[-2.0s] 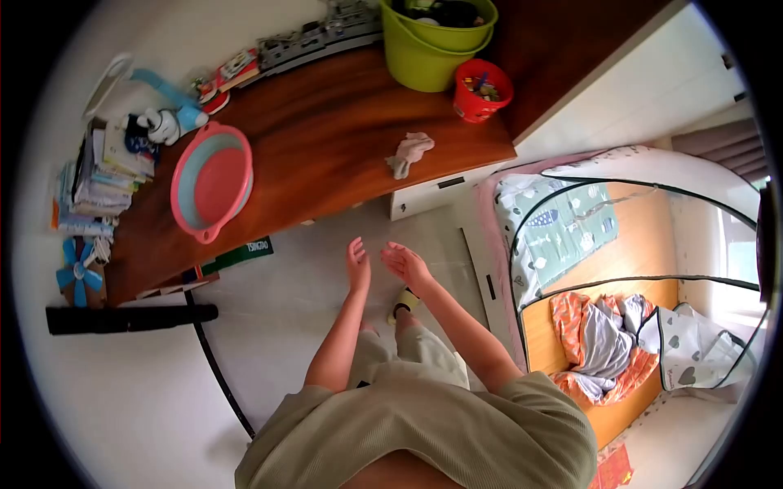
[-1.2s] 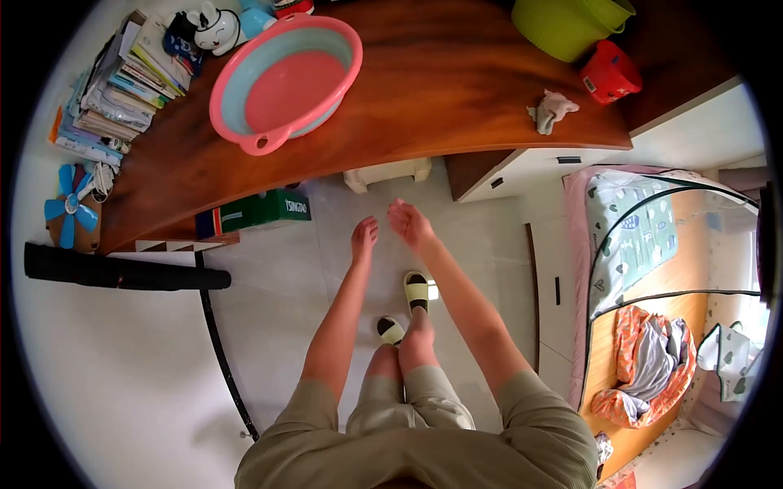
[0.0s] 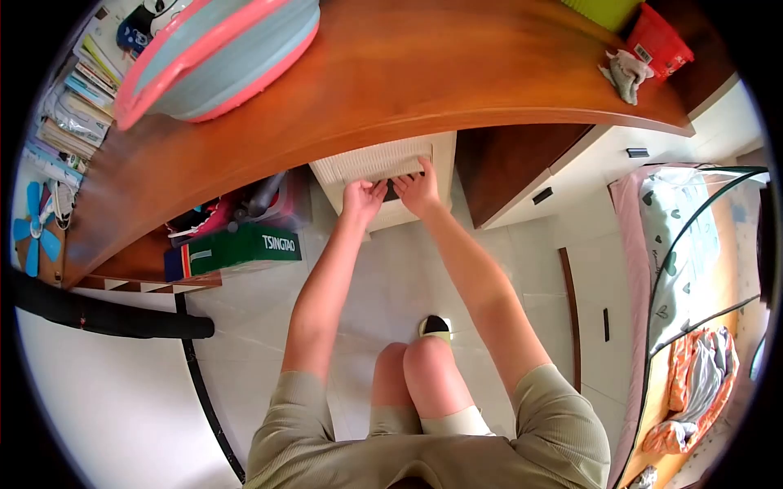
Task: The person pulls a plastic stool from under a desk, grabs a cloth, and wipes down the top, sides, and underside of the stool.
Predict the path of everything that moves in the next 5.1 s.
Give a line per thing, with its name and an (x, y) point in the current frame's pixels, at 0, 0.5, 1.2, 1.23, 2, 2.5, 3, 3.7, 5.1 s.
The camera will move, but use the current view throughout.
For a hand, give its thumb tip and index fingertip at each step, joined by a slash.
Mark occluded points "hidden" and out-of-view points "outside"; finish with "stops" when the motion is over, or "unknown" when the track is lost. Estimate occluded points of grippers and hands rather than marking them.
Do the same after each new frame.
cream plastic stool: (383, 165) (398, 225) (434, 359) (434, 359) (445, 370) (441, 372) (438, 374) (443, 385) (445, 376)
stack of cream plastic stools: (389, 210) (399, 243) (432, 354) (431, 353) (442, 356) (434, 353) (425, 343) (410, 295) (410, 295)
left hand: (368, 181)/(375, 172) (386, 291)/(396, 292) (412, 405)/(429, 398) (412, 407)/(429, 400) (359, 391)/(377, 391) (352, 377)/(376, 371) (350, 377)/(373, 373) (348, 379)/(376, 374) (355, 385)/(363, 378)
right hand: (421, 154)/(403, 161) (455, 283)/(431, 280) (496, 396)/(477, 384) (495, 396)/(476, 384) (527, 353)/(516, 349) (529, 346)/(513, 347) (517, 332)/(499, 341) (523, 343)/(499, 352) (516, 339)/(507, 340)

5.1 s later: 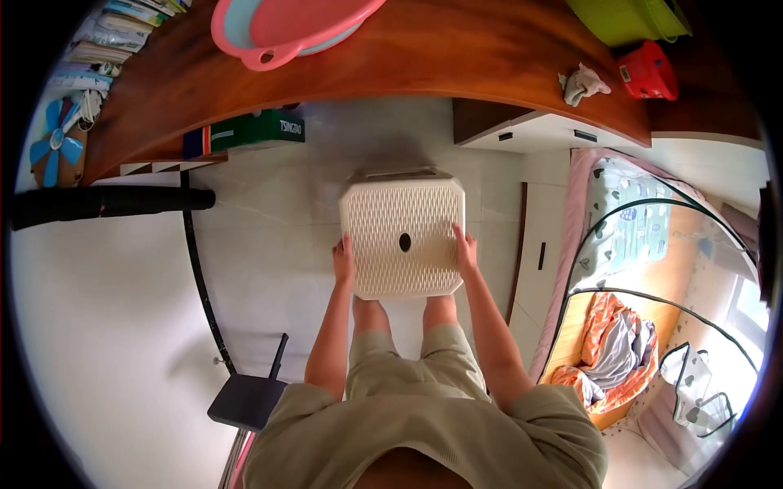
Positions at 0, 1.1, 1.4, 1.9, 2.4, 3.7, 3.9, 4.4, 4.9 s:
cream plastic stool: (404, 240) (421, 285) (463, 329) (497, 414) (473, 394) (426, 333) (429, 339) (438, 340) (438, 340)
left hand: (343, 235)/(347, 234) (319, 286)/(318, 276) (386, 355)/(374, 324) (504, 458)/(489, 432) (477, 412)/(486, 379) (433, 335)/(446, 313) (438, 340)/(453, 319) (422, 365)/(423, 358) (298, 348)/(314, 340)
right hand: (455, 225)/(452, 227) (514, 349)/(508, 324) (534, 413)/(532, 387) (520, 476)/(523, 457) (481, 452)/(485, 442) (429, 376)/(430, 373) (428, 376)/(434, 383) (415, 381)/(432, 371) (375, 360)/(374, 340)

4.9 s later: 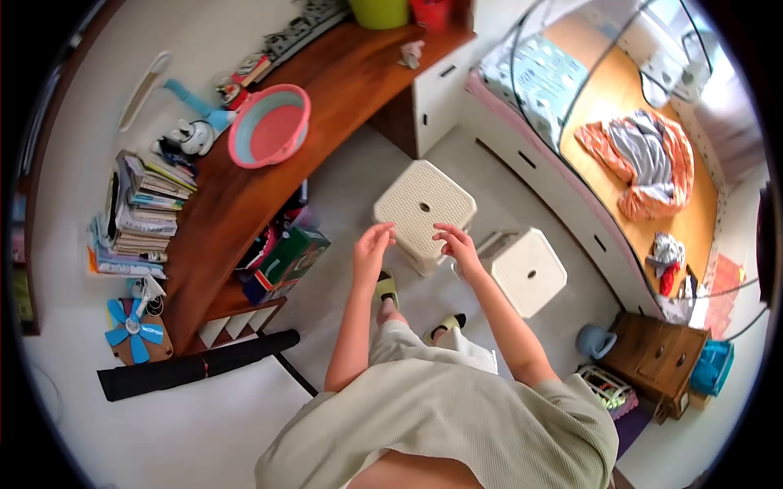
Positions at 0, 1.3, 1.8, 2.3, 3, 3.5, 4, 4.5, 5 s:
gray-pink cleaning cloth: (411, 54) (411, 54) (406, 51) (429, 70) (540, 255) (525, 273) (535, 275) (533, 267) (535, 252)
left hand: (387, 233)/(393, 226) (393, 83)/(394, 75) (398, 54)/(403, 56) (421, 64)/(421, 62) (527, 260)/(529, 240) (516, 265)/(517, 267) (530, 268)/(531, 253) (520, 255)/(521, 233) (518, 243)/(523, 232)
right hand: (445, 234)/(434, 226) (427, 84)/(427, 77) (405, 57)/(409, 49) (433, 70)/(430, 71) (565, 253)/(558, 245) (530, 282)/(542, 278) (552, 286)/(557, 281) (523, 259)/(539, 253) (532, 247)/(542, 238)

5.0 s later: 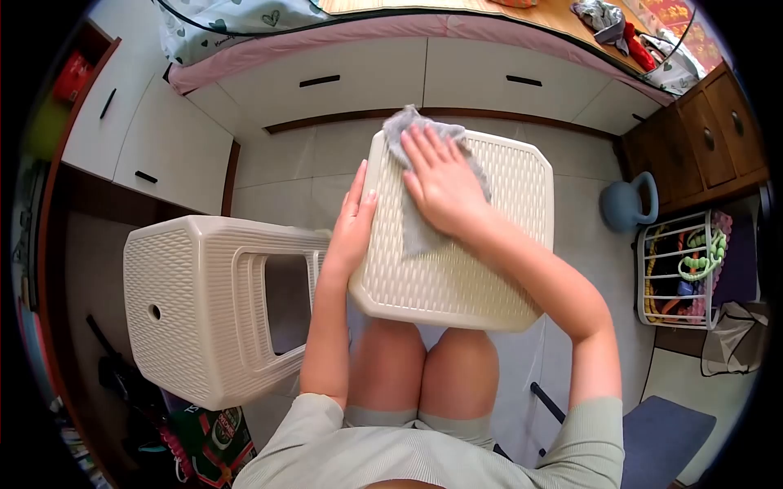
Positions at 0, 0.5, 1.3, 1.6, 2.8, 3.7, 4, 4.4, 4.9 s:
cream plastic stool: (453, 229) (452, 227) (456, 226) (456, 224) (484, 217) (484, 219) (485, 216) (483, 219) (479, 215)
gray-pink cleaning cloth: (431, 175) (417, 177) (424, 175) (444, 180) (423, 169) (462, 245) (462, 184) (489, 180) (503, 169)
left hand: (369, 196)/(364, 166) (358, 185)/(367, 164) (371, 194)/(363, 164) (366, 193)/(363, 166) (369, 189)/(393, 173) (417, 203)/(390, 173) (426, 213)/(390, 171) (431, 217)/(387, 161) (480, 186)/(454, 148)
right hand: (406, 174)/(409, 135) (384, 166)/(392, 125) (417, 156)/(420, 121) (423, 153)/(434, 116) (402, 193)/(413, 151) (443, 272)/(456, 224) (443, 191)/(454, 148) (475, 182)/(484, 143) (484, 141)/(493, 109)

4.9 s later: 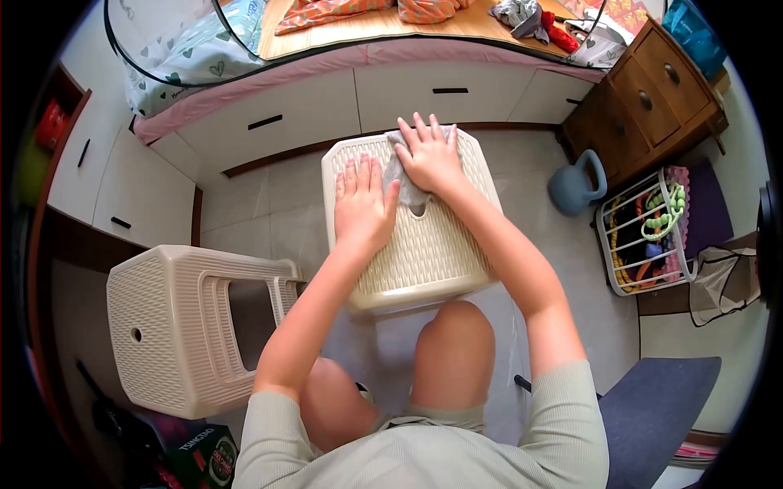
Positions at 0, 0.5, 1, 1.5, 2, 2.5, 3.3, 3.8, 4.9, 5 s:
cream plastic stool: (412, 218) (413, 218) (414, 218) (418, 221) (410, 220) (415, 219) (433, 197) (509, 201) (496, 217) (496, 217)
gray-pink cleaning cloth: (416, 169) (435, 167) (464, 210) (407, 223) (474, 233) (492, 254) (503, 202) (481, 224) (459, 246) (470, 240)
right hand: (398, 148)/(404, 119) (414, 167)/(417, 133) (452, 213)/(457, 175) (366, 255)/(378, 218) (470, 237)/(486, 200) (495, 229)/(499, 200) (507, 169)/(491, 173) (474, 203)/(485, 195) (462, 228)/(469, 223) (472, 219)/(478, 214)

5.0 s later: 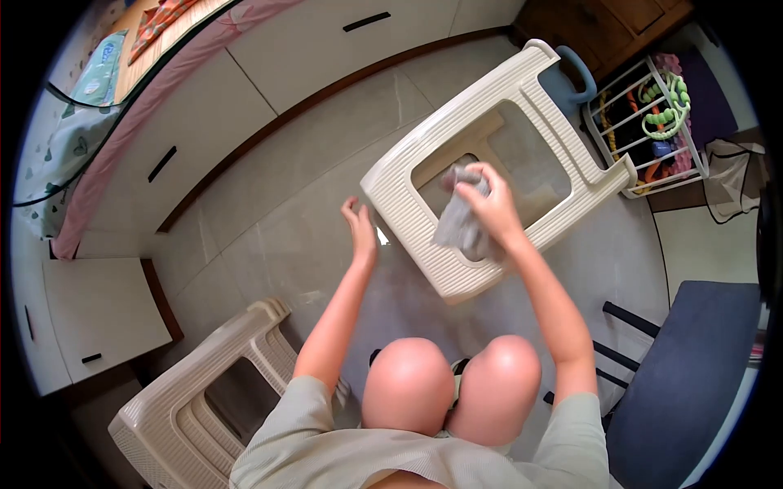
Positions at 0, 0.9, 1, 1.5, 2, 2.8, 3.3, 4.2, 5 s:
cream plastic stool: (492, 174) (480, 176) (478, 178) (491, 188) (492, 185) (502, 183) (504, 180) (517, 169) (518, 167)
gray-pink cleaning cloth: (466, 218) (384, 185) (386, 177) (423, 231) (448, 255) (410, 185) (473, 258) (530, 219) (511, 223)
left hand: (363, 207)/(355, 198) (348, 171)/(375, 161) (342, 176)/(369, 164) (398, 194)/(386, 174) (390, 186)/(375, 167) (377, 159)/(386, 138) (465, 221)/(463, 188) (469, 210)/(461, 211) (467, 208)/(461, 210)
right hand: (460, 187)/(464, 175) (382, 214)/(371, 180) (374, 201)/(364, 168) (427, 260)/(407, 228) (449, 286)/(429, 254) (398, 220)/(391, 186) (455, 295)/(437, 275) (508, 242)/(500, 224) (492, 245)/(482, 233)

